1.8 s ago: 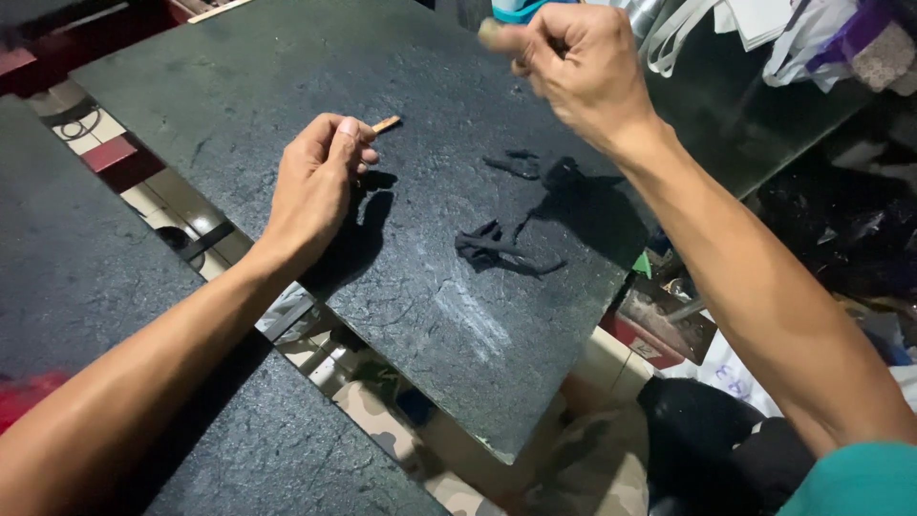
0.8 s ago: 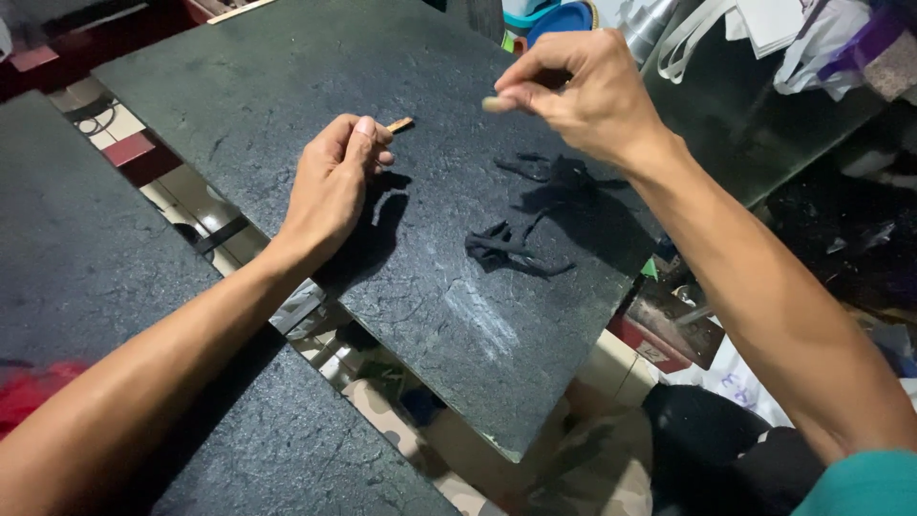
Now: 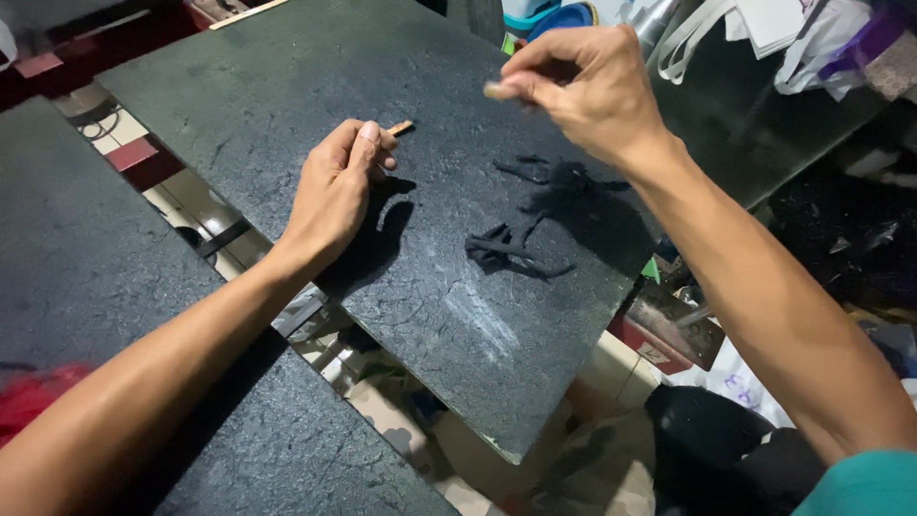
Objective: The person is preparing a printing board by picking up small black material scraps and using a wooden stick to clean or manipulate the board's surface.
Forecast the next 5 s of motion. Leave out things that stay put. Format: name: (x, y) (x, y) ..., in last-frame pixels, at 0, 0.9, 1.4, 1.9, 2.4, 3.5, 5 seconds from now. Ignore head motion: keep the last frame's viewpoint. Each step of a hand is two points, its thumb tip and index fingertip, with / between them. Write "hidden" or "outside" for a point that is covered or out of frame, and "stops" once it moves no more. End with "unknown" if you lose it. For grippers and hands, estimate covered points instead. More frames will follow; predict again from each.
left hand: (372, 127)/(395, 151) (397, 142)/(406, 154) (456, 206)/(455, 163) (446, 201)/(456, 200) (459, 217)/(465, 218) (417, 204)/(452, 191) (446, 215)/(445, 210)
right hand: (493, 90)/(505, 82) (488, 97)/(498, 90) (455, 165)/(466, 167) (443, 209)/(457, 191) (465, 231)/(450, 172) (684, 161)/(690, 161) (648, 249)/(656, 225)

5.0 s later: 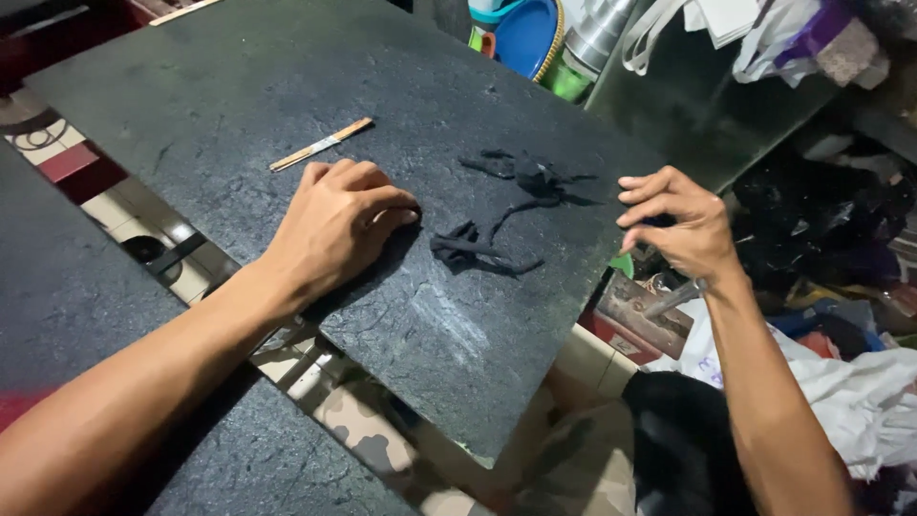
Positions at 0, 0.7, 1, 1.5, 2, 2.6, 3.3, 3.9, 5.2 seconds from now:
right hand: (616, 244)/(623, 220) (624, 245)/(628, 226) (618, 236)/(627, 226) (624, 225)/(626, 237) (616, 228)/(627, 241) (618, 222)/(628, 229) (616, 216)/(623, 224) (632, 226)/(619, 189) (628, 198)/(634, 213)

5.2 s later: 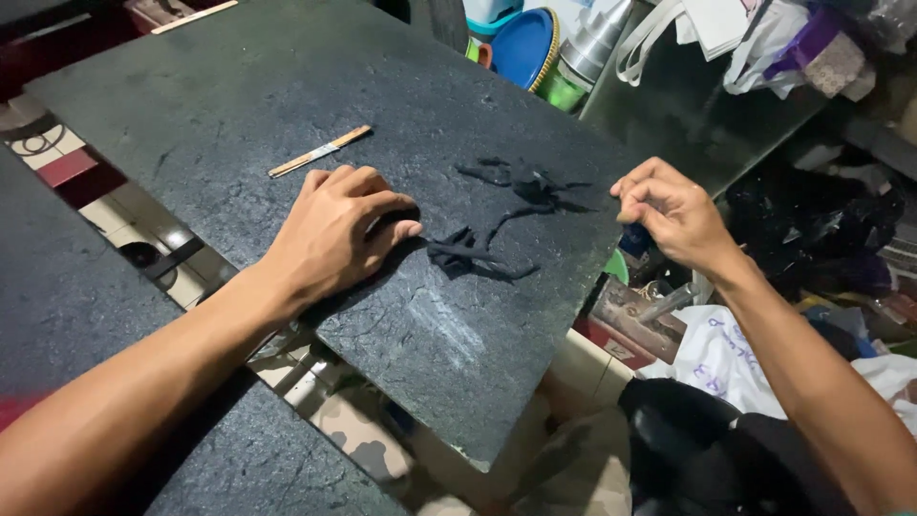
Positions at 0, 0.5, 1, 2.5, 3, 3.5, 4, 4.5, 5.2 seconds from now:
wooden stick with taped middle: (319, 152) (319, 152) (319, 152) (319, 152) (319, 152) (319, 152) (313, 158) (323, 143) (506, 211)
left hand: (414, 229)/(410, 212) (408, 224)/(408, 221) (418, 244)/(421, 212) (425, 246)/(419, 260) (413, 239)/(415, 249) (398, 226)/(413, 212) (423, 228)/(379, 248) (376, 224)/(394, 225) (399, 227)/(411, 206)
right hand: (620, 205)/(626, 219) (669, 155)/(662, 194) (432, 231)/(453, 165) (407, 276)/(432, 222) (407, 283)/(428, 217) (441, 132)/(459, 135) (312, 158)/(294, 138) (318, 146)/(323, 144) (511, 228)/(492, 206)

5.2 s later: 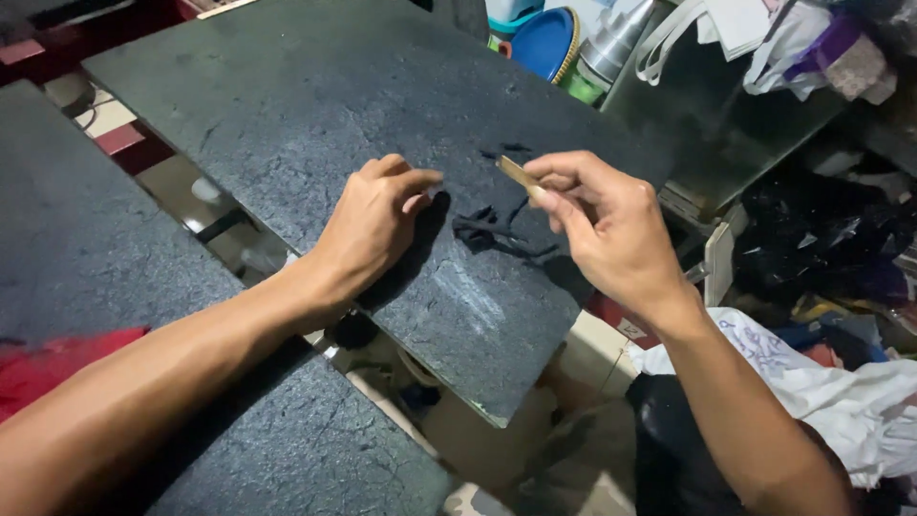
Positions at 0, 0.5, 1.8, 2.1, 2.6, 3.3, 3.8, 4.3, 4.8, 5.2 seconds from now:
wooden stick with taped middle: (533, 183) (588, 301) (607, 317) (590, 317) (512, 161) (425, 186) (433, 179) (391, 104) (377, 114) (377, 114)
folded bundle of black strips: (480, 231) (480, 231) (478, 213) (482, 210) (477, 206) (556, 171) (622, 141) (658, 107) hidden hidden
ragged black scrap clump: (557, 171) (557, 171) (557, 171) (557, 171) (557, 171) (557, 171) (557, 171) (557, 171) (562, 151) (612, 136)
left hand: (430, 198)/(442, 179) (461, 218)/(489, 192) (478, 235)/(497, 187) (471, 228)/(486, 195) (456, 218)/(463, 195) (460, 201)/(448, 197) (400, 168)/(412, 136) (362, 136)/(357, 122) (426, 189)/(439, 166) (425, 175)/(412, 177)
right hand: (541, 194)/(524, 173) (607, 308)/(585, 286) (662, 374)/(585, 308) (626, 352)/(552, 291) (521, 162)/(512, 149) (465, 199)/(471, 193) (619, 108)/(619, 130) (652, 75)/(627, 89) (535, 169)/(536, 154) (591, 115)/(583, 91)

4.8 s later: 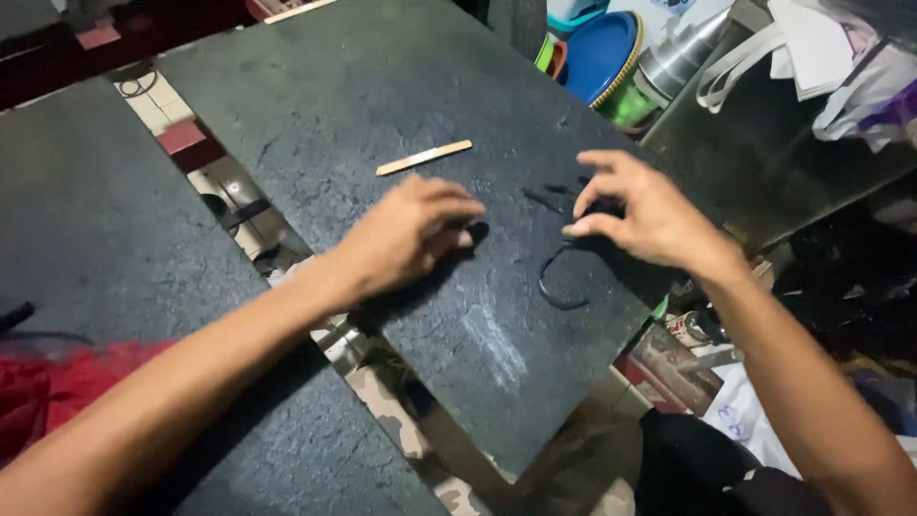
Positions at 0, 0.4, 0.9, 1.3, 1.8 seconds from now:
ragged black scrap clump: (605, 212) (660, 207) hidden hidden hidden
curved black strip: (542, 275) (542, 275) (546, 282) (554, 281) (489, 221)
left hand: (464, 237)/(481, 215) (466, 223)/(452, 224) (459, 224)/(465, 221) (462, 221)/(472, 214) (438, 184)/(446, 180)
right hand: (575, 229)/(578, 213) (640, 190)/(636, 165) (559, 333)/(552, 293) (594, 293)/(591, 259) (494, 238)/(496, 188)

